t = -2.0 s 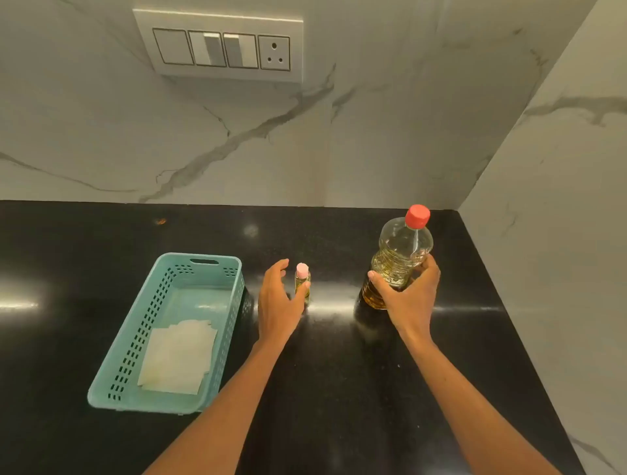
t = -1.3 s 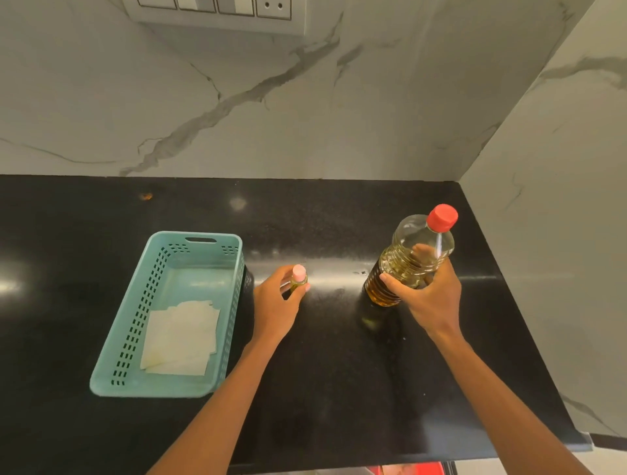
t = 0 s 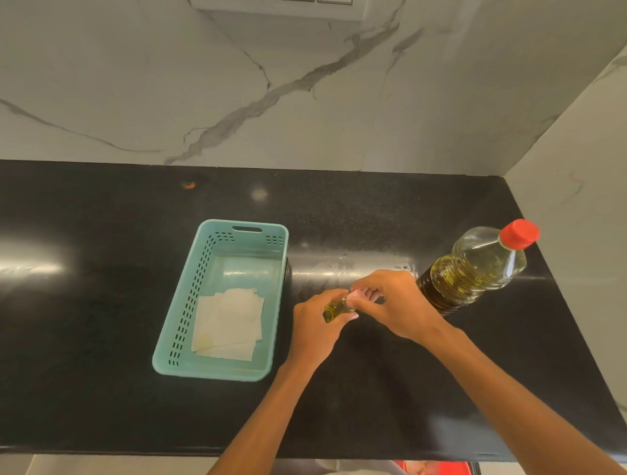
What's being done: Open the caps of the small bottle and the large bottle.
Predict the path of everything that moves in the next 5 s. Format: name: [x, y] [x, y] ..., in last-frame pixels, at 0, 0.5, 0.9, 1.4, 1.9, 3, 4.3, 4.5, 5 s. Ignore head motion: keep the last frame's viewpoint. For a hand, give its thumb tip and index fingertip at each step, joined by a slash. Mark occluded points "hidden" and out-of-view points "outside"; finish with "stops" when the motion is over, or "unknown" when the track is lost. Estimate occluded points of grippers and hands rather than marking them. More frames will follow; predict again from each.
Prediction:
large clear plastic oil bottle: [468, 270] [468, 270] [468, 270] [468, 270] [468, 270] [468, 270] [468, 270] [492, 272] [497, 269]
small pink cap: [355, 298] [359, 299] [360, 297] [359, 299] [361, 299] [362, 297] [376, 306] stops
left hand: [357, 309]/[351, 292] [365, 315]/[353, 294] [364, 313]/[352, 292] [362, 315]/[349, 292] [363, 315]/[350, 291] [362, 314]/[350, 292] [429, 276]/[405, 239] [517, 278]/[483, 227] [526, 274]/[490, 229]
right hand: [350, 296]/[354, 299] [354, 301]/[354, 291] [357, 299]/[354, 289] [360, 304]/[351, 287] [360, 301]/[355, 282] [358, 305]/[349, 286] [488, 244]/[493, 223] [540, 235]/[536, 224] [516, 248]/[509, 233]

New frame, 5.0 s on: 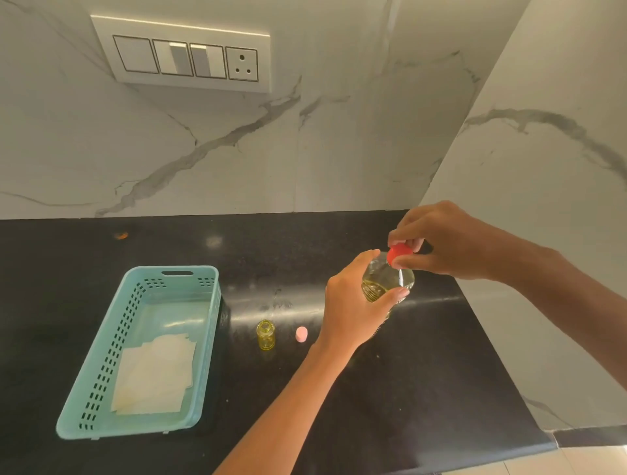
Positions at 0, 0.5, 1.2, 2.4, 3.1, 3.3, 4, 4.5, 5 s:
red bottle cap: [400, 255] [400, 252] [398, 251] [399, 252] [400, 252] [399, 250] [414, 295] [402, 329] hidden
left hand: [409, 286]/[382, 252] [406, 287]/[381, 251] [405, 289]/[380, 253] [405, 290]/[381, 253] [404, 290]/[380, 253] [404, 289]/[380, 252] [402, 291]/[380, 253] [401, 287]/[378, 252] [269, 342]/[247, 321]
right hand: [394, 264]/[389, 253] [400, 266]/[386, 255] [391, 265]/[387, 250] [393, 261]/[384, 240] [395, 272]/[379, 247] [391, 266]/[384, 248] [413, 309]/[410, 294] [404, 339]/[401, 330] [384, 321]/[408, 280]

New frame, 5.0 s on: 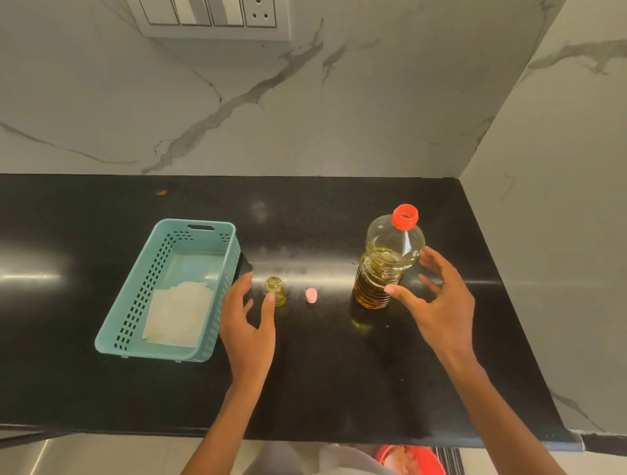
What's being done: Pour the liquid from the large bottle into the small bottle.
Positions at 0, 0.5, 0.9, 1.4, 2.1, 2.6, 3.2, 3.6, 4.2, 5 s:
large clear plastic oil bottle: [386, 261] [383, 259] [388, 256] [404, 214] [422, 209] [434, 197] [439, 191] stops
small clear bottle: [276, 291] [273, 290] [277, 269] [318, 218] [317, 226] [315, 229] [312, 230] stops
left hand: [271, 297]/[252, 275] [285, 295]/[272, 273] [293, 271]/[283, 253] [337, 222]/[326, 200] [334, 227]/[324, 206] [332, 227]/[322, 207] [329, 229]/[318, 208] stops
right hand: [389, 289]/[424, 250] [357, 252]/[397, 240] [367, 241]/[402, 232] [376, 240]/[388, 195] [392, 240]/[394, 190] [406, 236]/[400, 180] stops

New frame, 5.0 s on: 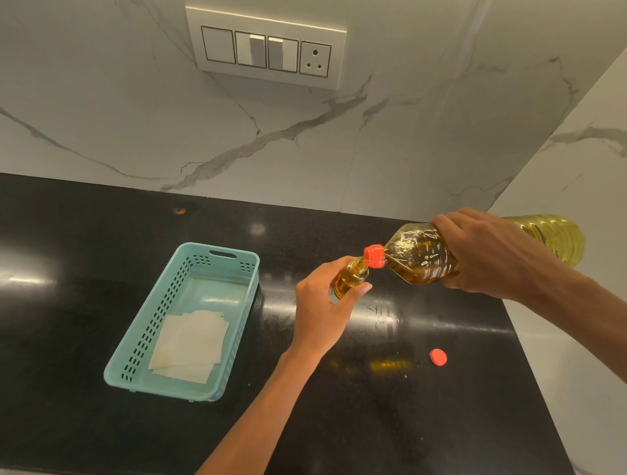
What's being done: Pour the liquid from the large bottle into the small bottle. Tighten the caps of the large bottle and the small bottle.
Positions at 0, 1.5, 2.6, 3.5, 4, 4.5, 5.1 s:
large clear plastic oil bottle: [478, 248] [474, 252] [412, 321] [410, 321] [404, 317] [406, 315] [414, 315]
small clear bottle: [350, 278] [352, 278] [294, 329] [290, 334] stops
red bottle cap: [438, 357] [438, 357] [438, 357] [438, 357] [441, 353] [451, 285] [451, 282]
left hand: [367, 278]/[357, 257] [369, 278]/[360, 257] [307, 335]/[298, 315] [340, 321]/[318, 284] [444, 319]/[419, 274] [450, 324]/[418, 274] [452, 324]/[422, 274]
right hand: [446, 293]/[441, 235] [435, 291]/[429, 237] [387, 314]/[416, 297] [438, 357]/[454, 334] [436, 356]/[435, 343] [460, 292]/[440, 272] [432, 287]/[447, 281]

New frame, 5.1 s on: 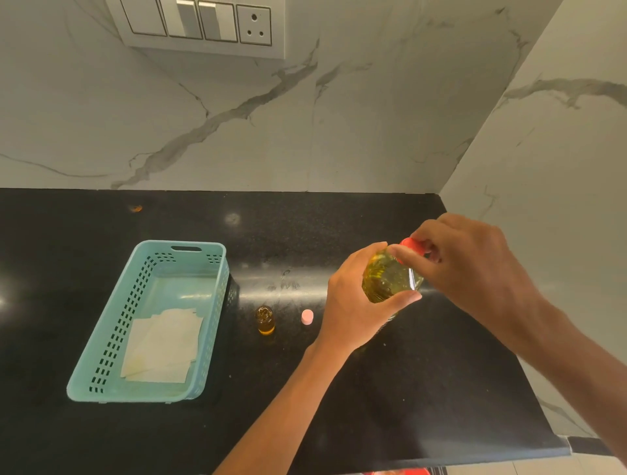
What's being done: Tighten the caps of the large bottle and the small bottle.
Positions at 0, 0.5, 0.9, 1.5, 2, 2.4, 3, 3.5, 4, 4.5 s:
right hand: [395, 256]/[410, 248] [409, 251]/[409, 246] [399, 249]/[413, 246] [397, 253]/[422, 254] [402, 260]/[410, 248] [405, 272]/[398, 248] [417, 264]/[404, 254] [414, 275]/[398, 254] [401, 259]/[405, 248] [415, 251]/[398, 246]

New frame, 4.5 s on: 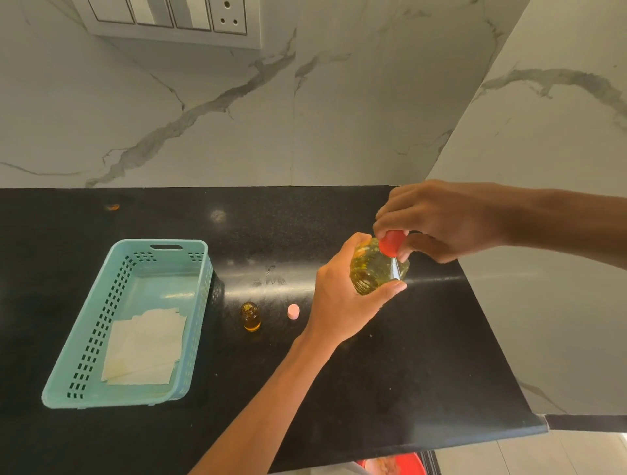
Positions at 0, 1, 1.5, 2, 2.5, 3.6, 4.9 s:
large clear plastic oil bottle: [374, 274] [372, 280] [361, 250] [350, 213] [345, 217] stops
red bottle cap: [393, 243] [399, 240] [380, 206] [366, 161] stops
small pink cap: [293, 311] [293, 311] [293, 311] [293, 311] [293, 311] [245, 308] [247, 307]
left hand: [405, 280]/[375, 242] [389, 279]/[366, 235] [274, 334]/[271, 313] [243, 349]/[235, 327] [249, 334]/[229, 306] [259, 320]/[246, 300] [258, 318]/[249, 301]
right hand: [396, 242]/[380, 237] [354, 311]/[387, 281] [340, 273]/[372, 253] [333, 228]/[363, 213] [289, 321]/[285, 301] [245, 312]/[238, 305] [238, 319]/[235, 300]

